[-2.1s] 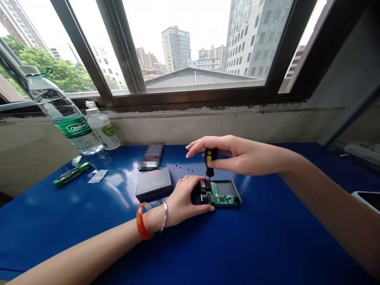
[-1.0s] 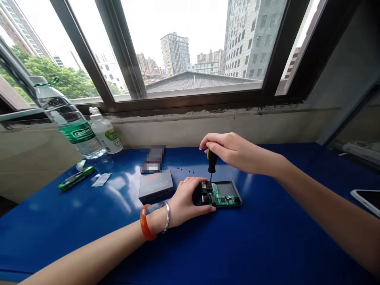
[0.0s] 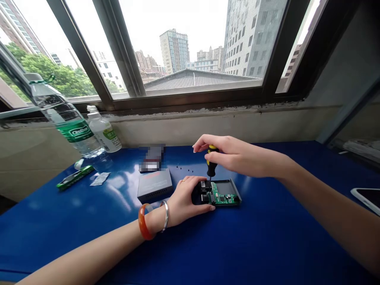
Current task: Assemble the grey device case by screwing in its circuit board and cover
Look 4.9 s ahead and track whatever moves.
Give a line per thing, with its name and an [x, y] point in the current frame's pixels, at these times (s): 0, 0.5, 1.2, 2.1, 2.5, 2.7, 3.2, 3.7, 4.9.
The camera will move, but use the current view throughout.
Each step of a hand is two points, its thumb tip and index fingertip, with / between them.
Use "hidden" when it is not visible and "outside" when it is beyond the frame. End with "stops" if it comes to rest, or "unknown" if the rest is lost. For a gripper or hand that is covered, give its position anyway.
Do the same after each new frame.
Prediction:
black and yellow screwdriver: [211, 165] [209, 166] [220, 165] [250, 158] [242, 181] [236, 198] [237, 188] [240, 192] [243, 197]
grey vented metal case cover: [155, 184] [155, 184] [155, 184] [155, 184] [155, 184] [155, 184] [155, 184] [166, 184] [197, 194]
left hand: [215, 209]/[209, 182] [215, 210]/[208, 181] [214, 210]/[208, 182] [213, 209]/[207, 179] [214, 211]/[208, 178] [216, 216]/[209, 178] [199, 190]/[191, 164] [180, 192]/[174, 174] [209, 218]/[204, 183]
right hand: [203, 155]/[197, 155] [205, 162]/[192, 155] [218, 171]/[216, 165] [246, 172]/[247, 170] [229, 203]/[226, 173] [231, 215]/[222, 174] [233, 207]/[227, 180] [235, 208]/[228, 183] [239, 213]/[228, 185]

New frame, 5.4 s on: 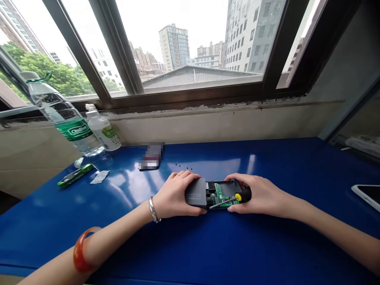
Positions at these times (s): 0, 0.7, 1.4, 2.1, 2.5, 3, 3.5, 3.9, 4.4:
black and yellow screwdriver: [239, 197] [236, 199] [227, 194] [239, 174] [233, 180] [231, 186] stops
case tray with green circuit board: [224, 195] [222, 195] [217, 195] [219, 193] [215, 194] hidden hidden hidden hidden
grey vented metal case cover: [193, 194] [195, 195] [195, 193] [195, 192] [199, 193] [200, 193] [200, 194] [204, 198] [207, 203]
left hand: [204, 215]/[202, 182] [205, 212]/[202, 182] [209, 213]/[202, 179] [199, 208]/[203, 172] [205, 211]/[206, 176] [209, 214]/[209, 182] [207, 217]/[210, 185] [205, 221]/[211, 187] [212, 208]/[211, 191]
right hand: [231, 209]/[226, 185] [225, 207]/[224, 180] [224, 199]/[220, 184] [233, 174]/[232, 181] [230, 184]/[224, 188] [229, 190]/[223, 195] [228, 190]/[222, 195] [227, 188]/[226, 196] [226, 222]/[222, 196]

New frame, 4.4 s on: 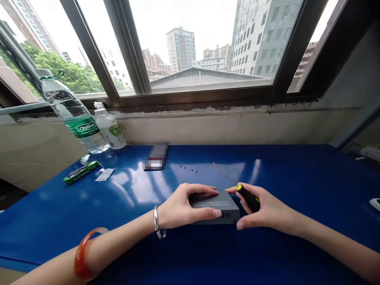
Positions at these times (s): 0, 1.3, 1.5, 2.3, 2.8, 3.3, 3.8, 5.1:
black and yellow screwdriver: [242, 191] [242, 177] [238, 180] [227, 181] [233, 173] [230, 181] stops
grey vented metal case cover: [215, 207] [217, 196] [217, 195] [220, 196] stops
tiny black screw: [197, 171] [197, 171] [197, 171] [197, 173] [200, 160] [194, 177] [196, 174] [200, 177]
left hand: [221, 214]/[219, 196] [218, 211]/[215, 198] [217, 210]/[216, 198] [221, 210]/[219, 198] [194, 165]/[203, 180] [197, 170]/[200, 177] [198, 172]/[195, 175] [201, 176]/[196, 180]
right hand: [235, 230]/[230, 201] [236, 189]/[237, 175] [237, 188]/[237, 182] [232, 186]/[226, 178] [243, 171]/[236, 177] [239, 178]/[231, 181] [241, 177]/[232, 179] [243, 173]/[233, 178]

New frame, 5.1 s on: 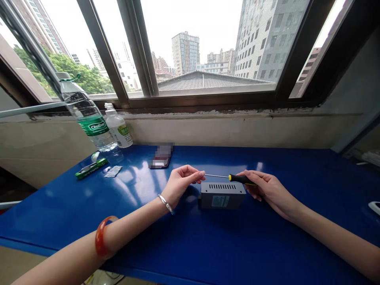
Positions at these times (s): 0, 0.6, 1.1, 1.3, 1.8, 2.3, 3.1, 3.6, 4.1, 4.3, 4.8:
black and yellow screwdriver: [234, 178] [233, 178] [237, 175] [238, 171] [242, 167] [243, 167] [243, 166] [267, 143] [254, 139] [247, 141] [242, 145]
grey vented metal case cover: [222, 195] [222, 195] [222, 195] [222, 195] [222, 194] [221, 197] [224, 213] [218, 218] [217, 214] [217, 214] [215, 210]
tiny black screw: [204, 175] [204, 174] [205, 168] [208, 163] [212, 156] [212, 155] [212, 154] [220, 161] [233, 179] [229, 180] [227, 181]
left hand: [206, 173]/[200, 177] [206, 173]/[199, 178] [189, 162]/[202, 168] [198, 180]/[204, 164] [220, 203]/[217, 184] [219, 209]/[220, 195] [220, 274]/[236, 184] [219, 281]/[232, 201] [222, 269]/[228, 197] [223, 267]/[228, 196] [224, 261]/[225, 194]
right hand: [246, 172]/[236, 177] [244, 175]/[235, 177] [249, 170]/[239, 173] [250, 167]/[240, 171] [254, 165]/[250, 176] [255, 165]/[252, 176] [254, 163]/[247, 169] [274, 123]/[272, 137] [228, 124]/[242, 135] [226, 121]/[239, 138] [221, 129]/[234, 144]

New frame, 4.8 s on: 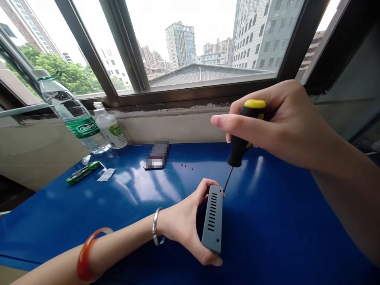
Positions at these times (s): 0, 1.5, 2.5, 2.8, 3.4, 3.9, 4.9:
black and yellow screwdriver: [240, 145] hidden [222, 142] [231, 146] [225, 145] stops
left hand: [223, 282]/[224, 198] [217, 279]/[223, 197] [210, 277]/[222, 195] [209, 277]/[222, 195] [208, 277]/[221, 195] [210, 277]/[222, 195] [212, 280]/[222, 196]

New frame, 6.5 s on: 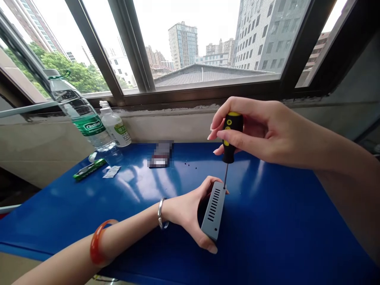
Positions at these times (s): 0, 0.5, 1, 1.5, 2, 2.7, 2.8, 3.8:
black and yellow screwdriver: [230, 146] [234, 145] [233, 145] [229, 148] [226, 143] [205, 146] [204, 149] [227, 164]
left hand: [219, 267]/[227, 194] [219, 266]/[227, 194] [216, 268]/[227, 193] [216, 266]/[227, 193] [209, 261]/[230, 189] [212, 258]/[228, 190] [213, 256]/[227, 190] [203, 166]/[205, 179]
right hand: [217, 142]/[215, 133] [217, 142]/[227, 135] [231, 130]/[209, 120] [218, 145]/[209, 133] [213, 131]/[208, 124] [198, 141]/[204, 139] [198, 144]/[203, 142] [239, 151]/[235, 155]

